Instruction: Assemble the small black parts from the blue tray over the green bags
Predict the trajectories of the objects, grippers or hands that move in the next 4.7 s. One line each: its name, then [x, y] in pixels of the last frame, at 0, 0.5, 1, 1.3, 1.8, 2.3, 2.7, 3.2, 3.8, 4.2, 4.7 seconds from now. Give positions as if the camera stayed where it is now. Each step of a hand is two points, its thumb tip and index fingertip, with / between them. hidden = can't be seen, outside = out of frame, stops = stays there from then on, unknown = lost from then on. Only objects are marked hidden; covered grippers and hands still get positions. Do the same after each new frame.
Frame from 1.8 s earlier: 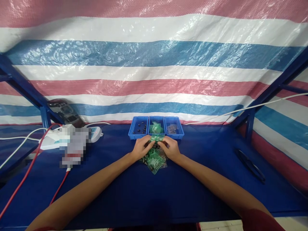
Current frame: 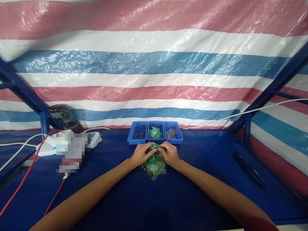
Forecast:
left hand: [155, 150]/[156, 146] [155, 149]/[155, 145] [156, 150]/[156, 148] [155, 150]/[155, 150] [155, 149]/[157, 145] [155, 149]/[157, 146] [155, 149]/[158, 147] [154, 148]/[157, 147] [154, 148]/[157, 146] [154, 148]/[152, 152] [154, 148]/[151, 154]

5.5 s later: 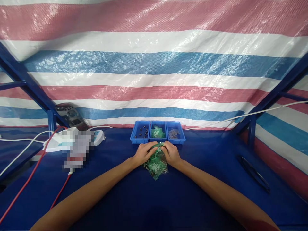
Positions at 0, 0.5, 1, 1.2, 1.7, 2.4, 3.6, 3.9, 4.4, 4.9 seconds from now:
left hand: [156, 148]/[158, 144] [155, 147]/[157, 146] [157, 149]/[157, 144] [157, 149]/[159, 145] [156, 149]/[158, 146] [156, 149]/[158, 148] [156, 149]/[157, 150] [159, 150]/[159, 143] [156, 147]/[153, 153] [157, 148]/[156, 147]

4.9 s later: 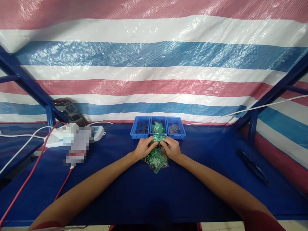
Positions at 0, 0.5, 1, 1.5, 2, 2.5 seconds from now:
left hand: [157, 143]/[156, 142] [157, 143]/[155, 146] [158, 144]/[158, 142] [157, 143]/[156, 144] [157, 144]/[156, 145] [159, 147]/[153, 150]
right hand: [162, 142]/[161, 145] [163, 141]/[163, 145] [163, 142]/[164, 147] [162, 143]/[164, 147] [163, 144]/[162, 149] [164, 144]/[165, 150]

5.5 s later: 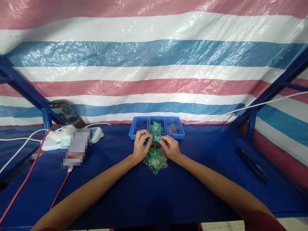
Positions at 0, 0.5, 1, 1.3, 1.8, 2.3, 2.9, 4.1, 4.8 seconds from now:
left hand: [152, 137]/[153, 135] [149, 136]/[152, 134] [149, 134]/[151, 136] [153, 138]/[154, 131] [157, 144]/[156, 144] [156, 144]/[156, 145] [156, 144]/[156, 143] [154, 142]/[153, 137] [155, 143]/[154, 139]

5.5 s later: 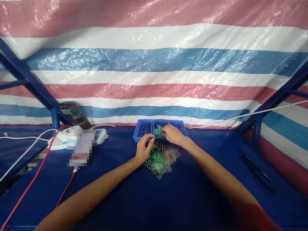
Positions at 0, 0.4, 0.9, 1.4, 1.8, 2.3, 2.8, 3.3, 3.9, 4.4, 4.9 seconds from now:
left hand: [154, 140]/[155, 137] [154, 140]/[155, 138] [154, 140]/[156, 139] [154, 140]/[156, 139] [154, 140]/[156, 139] [159, 143]/[162, 139] [160, 145]/[163, 140] [161, 146]/[163, 142] stops
right hand: [162, 134]/[163, 135] [166, 139]/[166, 140] [171, 162]/[169, 153] [165, 149]/[165, 146] [163, 149]/[163, 149] [166, 144]/[165, 143] [166, 144]/[164, 143] [166, 144]/[164, 144] [167, 144]/[164, 144] [166, 145]/[165, 147] [165, 146]/[162, 145]

